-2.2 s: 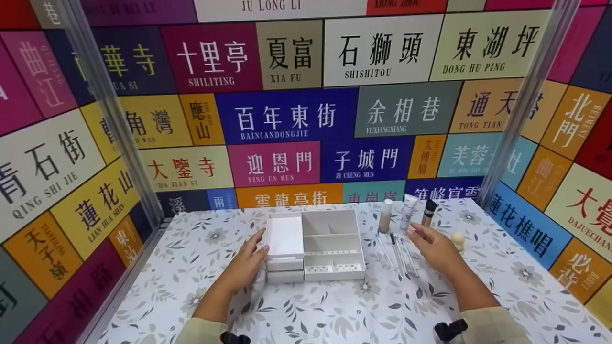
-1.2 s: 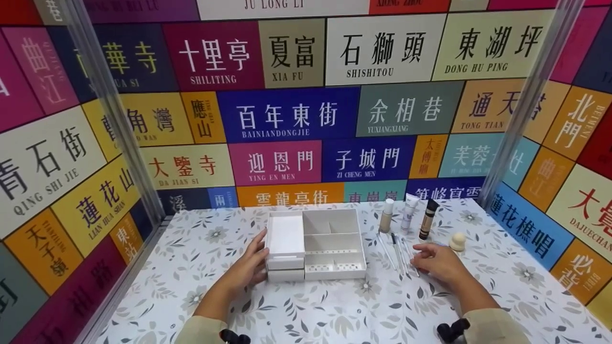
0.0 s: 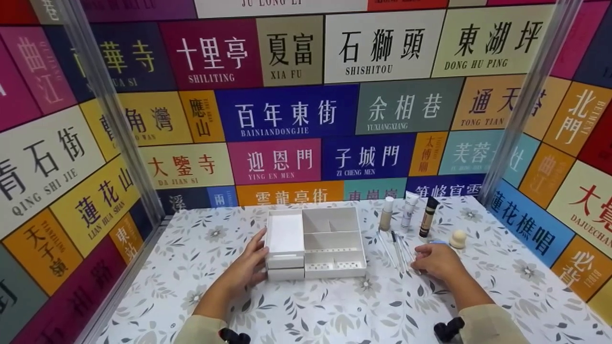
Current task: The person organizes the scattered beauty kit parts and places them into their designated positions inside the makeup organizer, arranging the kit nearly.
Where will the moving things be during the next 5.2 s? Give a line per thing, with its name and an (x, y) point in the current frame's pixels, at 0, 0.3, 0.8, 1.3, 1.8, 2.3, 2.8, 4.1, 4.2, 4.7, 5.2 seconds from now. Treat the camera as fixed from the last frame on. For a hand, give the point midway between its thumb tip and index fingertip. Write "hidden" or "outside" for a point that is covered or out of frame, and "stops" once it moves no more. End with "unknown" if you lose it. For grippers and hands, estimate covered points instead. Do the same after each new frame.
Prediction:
slim white cosmetic pencil: (411, 254) (411, 254) (407, 246) (397, 238) (379, 236) (340, 231) (314, 225) (273, 235) stops
right hand: (420, 253) (422, 252) (414, 244) (403, 236) (385, 231) (346, 227) (319, 221) (287, 228) (288, 228) (294, 219) (323, 223)

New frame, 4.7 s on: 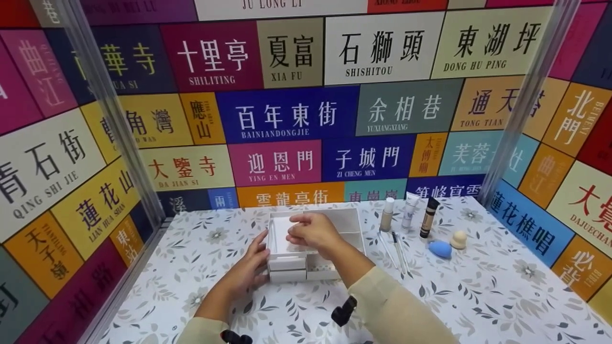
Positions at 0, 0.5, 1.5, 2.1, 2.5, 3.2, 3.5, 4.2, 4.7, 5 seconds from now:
white makeup brush with pale tip: (404, 254) (404, 254) (404, 254) (404, 254) (404, 254) (404, 254) (404, 254) (406, 253) (406, 248) (402, 241)
right hand: (295, 221) (325, 224) (386, 223) (411, 231) (411, 239) (411, 250) (414, 250) (416, 252) (413, 244) (406, 238)

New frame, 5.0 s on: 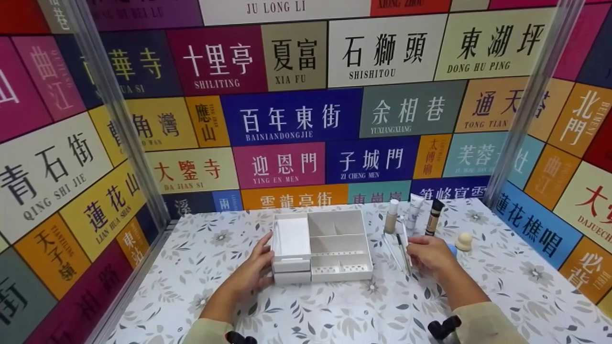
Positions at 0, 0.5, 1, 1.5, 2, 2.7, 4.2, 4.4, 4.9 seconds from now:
white makeup brush with pale tip: (406, 243) (394, 235) (377, 229) (336, 227) (311, 226) (290, 227) (282, 237) stops
right hand: (411, 240) (399, 233) (384, 228) (342, 227) (316, 225) (295, 228) (315, 225) (326, 225) (352, 226)

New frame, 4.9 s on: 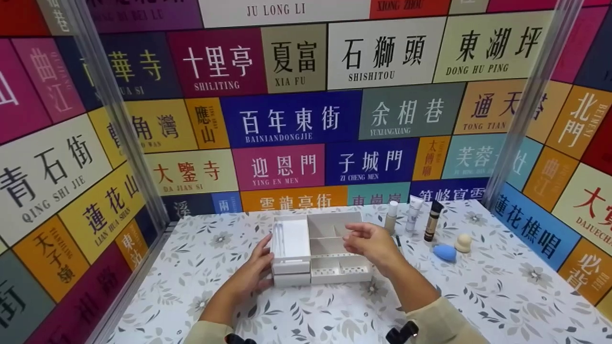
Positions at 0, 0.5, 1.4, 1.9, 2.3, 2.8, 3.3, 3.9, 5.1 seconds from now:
white makeup brush with black tip: (403, 254) (403, 254) (403, 254) (403, 254) (403, 254) (403, 254) (404, 256) (407, 257) (395, 237)
right hand: (352, 228) (382, 224) (409, 239) (412, 245) (411, 248) (409, 251) (412, 251) (414, 253) (398, 233)

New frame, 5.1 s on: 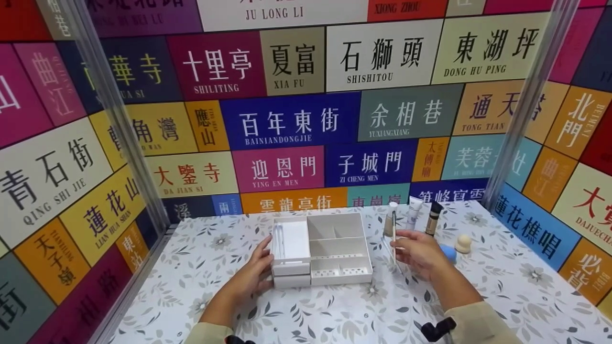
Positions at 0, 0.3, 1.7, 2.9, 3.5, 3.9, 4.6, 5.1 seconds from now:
white makeup brush with black tip: (394, 238) (385, 237) (334, 237) (297, 233) (296, 233) (284, 241) stops
right hand: (398, 234) (390, 231) (340, 237) (303, 227) (302, 228) (302, 227) (332, 223) (361, 224)

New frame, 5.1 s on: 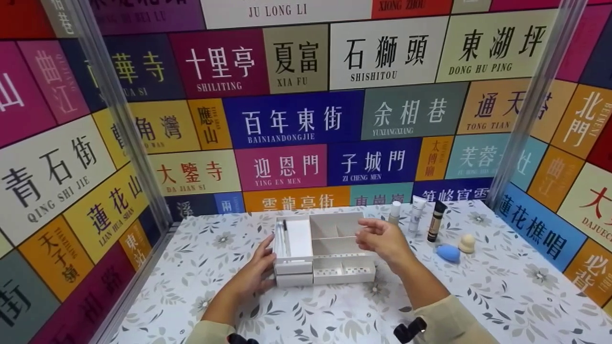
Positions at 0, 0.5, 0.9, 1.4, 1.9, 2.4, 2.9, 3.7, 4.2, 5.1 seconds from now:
thin white makeup applicator: (394, 253) (394, 253) (394, 253) (394, 253) (394, 253) (393, 251) (393, 252) (388, 242) (382, 235) (346, 237)
right hand: (364, 223) (388, 222) (397, 230) (403, 240) (400, 246) (399, 250) (403, 250) (394, 238) (386, 229) (351, 232)

